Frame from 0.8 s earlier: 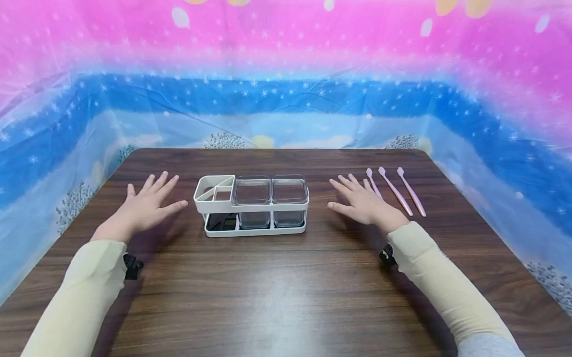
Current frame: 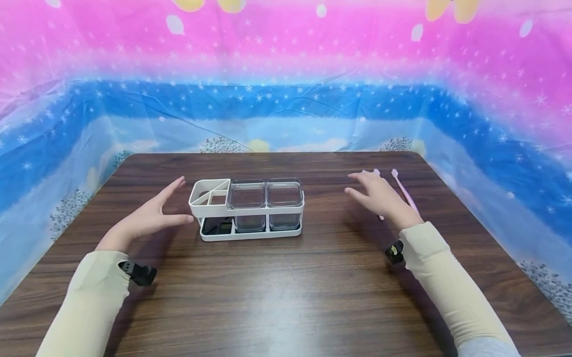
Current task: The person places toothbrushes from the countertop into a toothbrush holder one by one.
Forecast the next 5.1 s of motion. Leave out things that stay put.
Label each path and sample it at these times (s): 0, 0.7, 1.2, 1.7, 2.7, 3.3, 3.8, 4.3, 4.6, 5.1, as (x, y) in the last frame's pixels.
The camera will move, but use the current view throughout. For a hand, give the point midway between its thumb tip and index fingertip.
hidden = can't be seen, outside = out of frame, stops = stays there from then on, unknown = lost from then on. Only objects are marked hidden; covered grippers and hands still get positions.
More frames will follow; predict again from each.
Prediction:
pink toothbrush: (406, 193) (406, 193) (406, 193) (406, 193) (405, 192) (405, 173) (386, 150) (354, 138) (333, 135) (295, 138)
left hand: (188, 195) (199, 191) (204, 191) stops
right hand: (339, 183) (390, 178) (395, 183) (393, 187) (393, 187) (390, 164) (373, 142) (342, 129) (323, 127) (289, 132)

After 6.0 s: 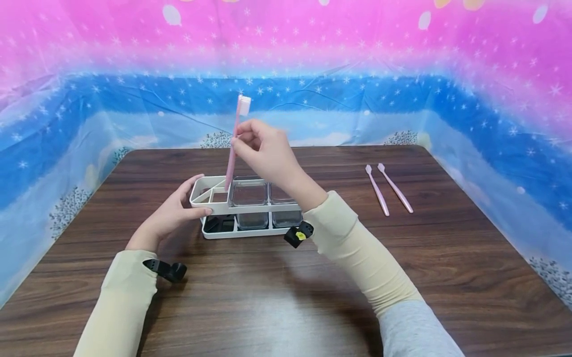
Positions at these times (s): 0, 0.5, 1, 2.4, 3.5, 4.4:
pink toothbrush: (234, 147) (220, 175) (213, 197) stops
right hand: (230, 143) (215, 170) (209, 189) (228, 180) (362, 153) (381, 168)

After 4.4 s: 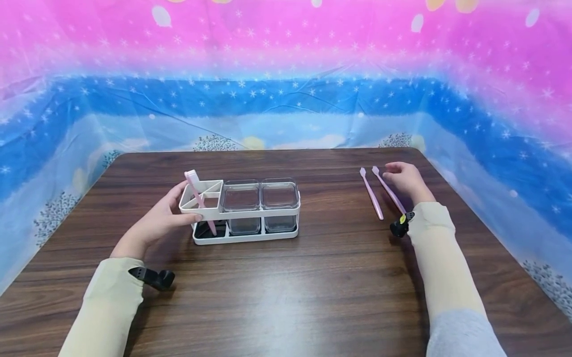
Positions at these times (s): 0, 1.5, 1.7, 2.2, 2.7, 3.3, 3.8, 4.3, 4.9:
pink toothbrush: (391, 191) (388, 189) (389, 186) (385, 170) (360, 146) (310, 126) (259, 130) (222, 143) (206, 162)
right hand: (375, 171) (374, 182) (376, 178) (370, 159) (347, 136) (298, 117) (255, 122) (220, 135) (204, 157)

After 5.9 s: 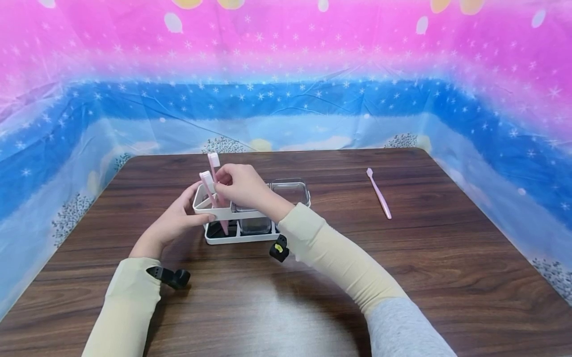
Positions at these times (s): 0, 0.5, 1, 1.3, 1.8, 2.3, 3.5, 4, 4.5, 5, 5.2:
pink toothbrush: (380, 193) (380, 193) (380, 193) (380, 193) (380, 193) (380, 193) (380, 193) (379, 192) (378, 190) (365, 168) (352, 158)
right hand: (215, 183) (215, 186) (214, 186) (219, 182) (272, 163) (322, 157) (365, 172) (364, 182) (364, 185) (351, 158) (339, 147)

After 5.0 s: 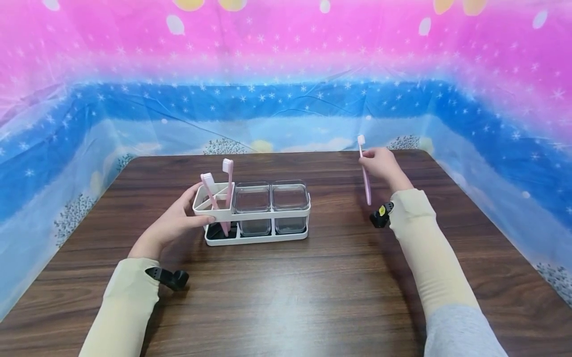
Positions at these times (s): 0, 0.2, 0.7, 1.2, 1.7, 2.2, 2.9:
pink toothbrush: (365, 171) (352, 160) (305, 138) (253, 148) (231, 177) (224, 192) (226, 202)
right hand: (352, 159) (340, 149) (299, 128) (251, 140) (228, 166) (220, 189) (222, 198)

